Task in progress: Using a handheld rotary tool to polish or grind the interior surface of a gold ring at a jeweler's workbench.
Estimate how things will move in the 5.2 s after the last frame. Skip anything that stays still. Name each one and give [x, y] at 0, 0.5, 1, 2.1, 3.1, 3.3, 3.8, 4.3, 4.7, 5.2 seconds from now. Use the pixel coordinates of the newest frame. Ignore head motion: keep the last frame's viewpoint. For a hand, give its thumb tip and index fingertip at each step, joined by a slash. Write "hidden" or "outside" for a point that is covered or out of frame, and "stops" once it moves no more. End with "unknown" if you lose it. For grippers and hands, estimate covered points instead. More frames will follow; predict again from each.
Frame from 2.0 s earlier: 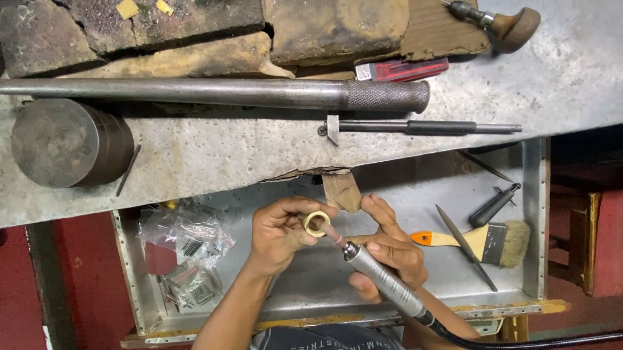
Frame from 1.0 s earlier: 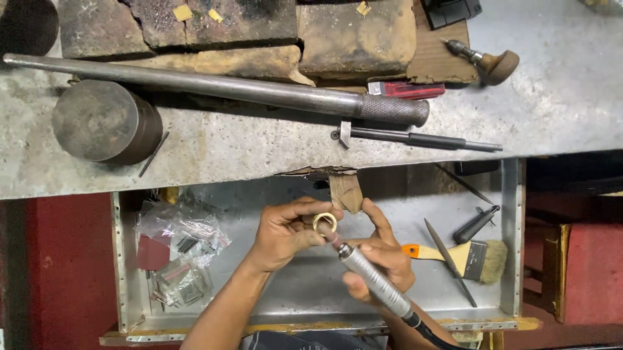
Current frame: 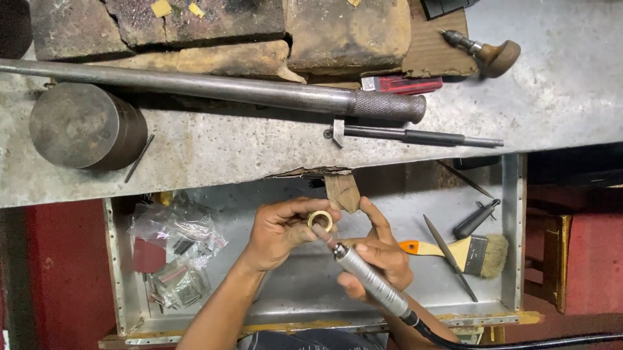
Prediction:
silver rotary tool handpiece: [371, 279] [378, 278] [375, 280] [387, 278] [375, 283] [381, 276] [390, 276] [383, 277] stops
right hand: [342, 283]/[352, 243] [350, 279]/[360, 247] [351, 284]/[361, 246] [362, 275]/[378, 247] [349, 288]/[362, 250] [355, 274]/[364, 243] [369, 273]/[381, 253] [358, 280]/[367, 246] [359, 272]/[370, 241] [354, 279]/[365, 242]

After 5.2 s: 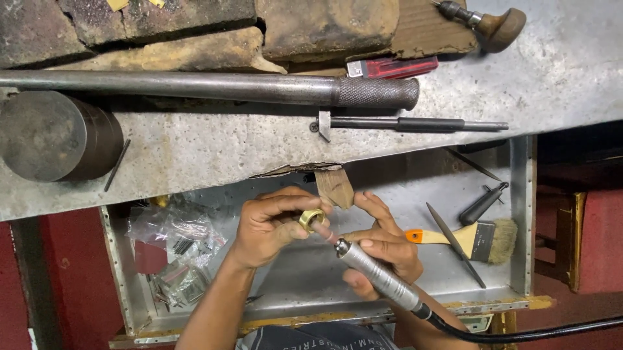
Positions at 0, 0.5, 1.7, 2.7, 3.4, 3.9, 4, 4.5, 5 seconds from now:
silver rotary tool handpiece: [377, 274] [373, 274] [394, 279] [383, 273] [383, 271] [378, 278] [389, 276] [377, 276] [380, 274]
left hand: [309, 231]/[317, 202] [300, 223]/[315, 200] [317, 239]/[316, 195] [318, 243]/[324, 209] [315, 242]/[321, 212] [316, 238]/[322, 206] stops
right hand: [350, 279]/[359, 241] [345, 285]/[357, 242] [367, 279]/[374, 247] [359, 271]/[368, 245] [358, 270]/[369, 241] [354, 282]/[365, 251] [364, 281]/[373, 248] [353, 282]/[364, 245] [356, 275]/[363, 242]

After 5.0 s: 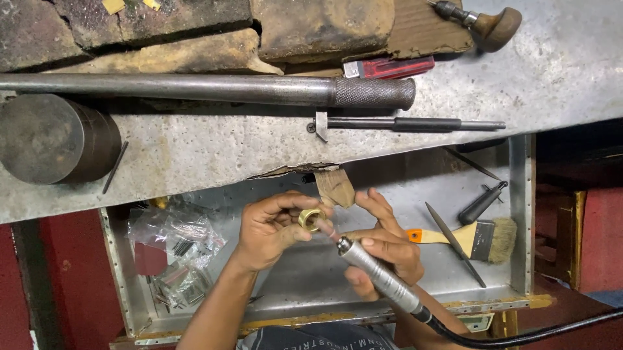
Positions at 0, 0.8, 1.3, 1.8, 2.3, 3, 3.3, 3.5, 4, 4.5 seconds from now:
left hand: [311, 237]/[316, 204] [308, 233]/[317, 202] [316, 242]/[322, 209] [317, 243]/[319, 201] [317, 241]/[320, 204] [312, 235]/[317, 204] [307, 230]/[319, 201] [305, 227]/[320, 198] [309, 228]/[321, 198] [302, 224]/[319, 197]
right hand: [354, 275]/[360, 242] [353, 285]/[366, 246] [352, 271]/[360, 242] [361, 276]/[366, 247] [357, 275]/[365, 246] [351, 275]/[360, 241] [359, 274]/[369, 240] [353, 272]/[364, 237] [364, 273]/[374, 241] [348, 278]/[362, 244]

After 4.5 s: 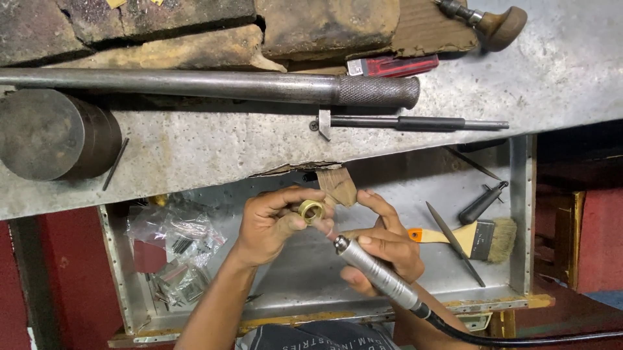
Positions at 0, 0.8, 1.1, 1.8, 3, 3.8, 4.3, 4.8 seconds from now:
silver rotary tool handpiece: [377, 271] [376, 273] [386, 271] [397, 271] [377, 272] [379, 273] [381, 273] [395, 272]
left hand: [304, 222]/[321, 196] [314, 232]/[316, 199] [317, 236]/[318, 201] [319, 235]/[321, 201] [317, 235]/[321, 205] [316, 234]/[316, 207] stops
right hand: [349, 277]/[364, 243] [351, 278]/[367, 243] [363, 276]/[376, 242] [375, 269]/[382, 244] [351, 277]/[365, 245] [355, 274]/[364, 245] [357, 275]/[366, 243] [376, 269]/[383, 244]

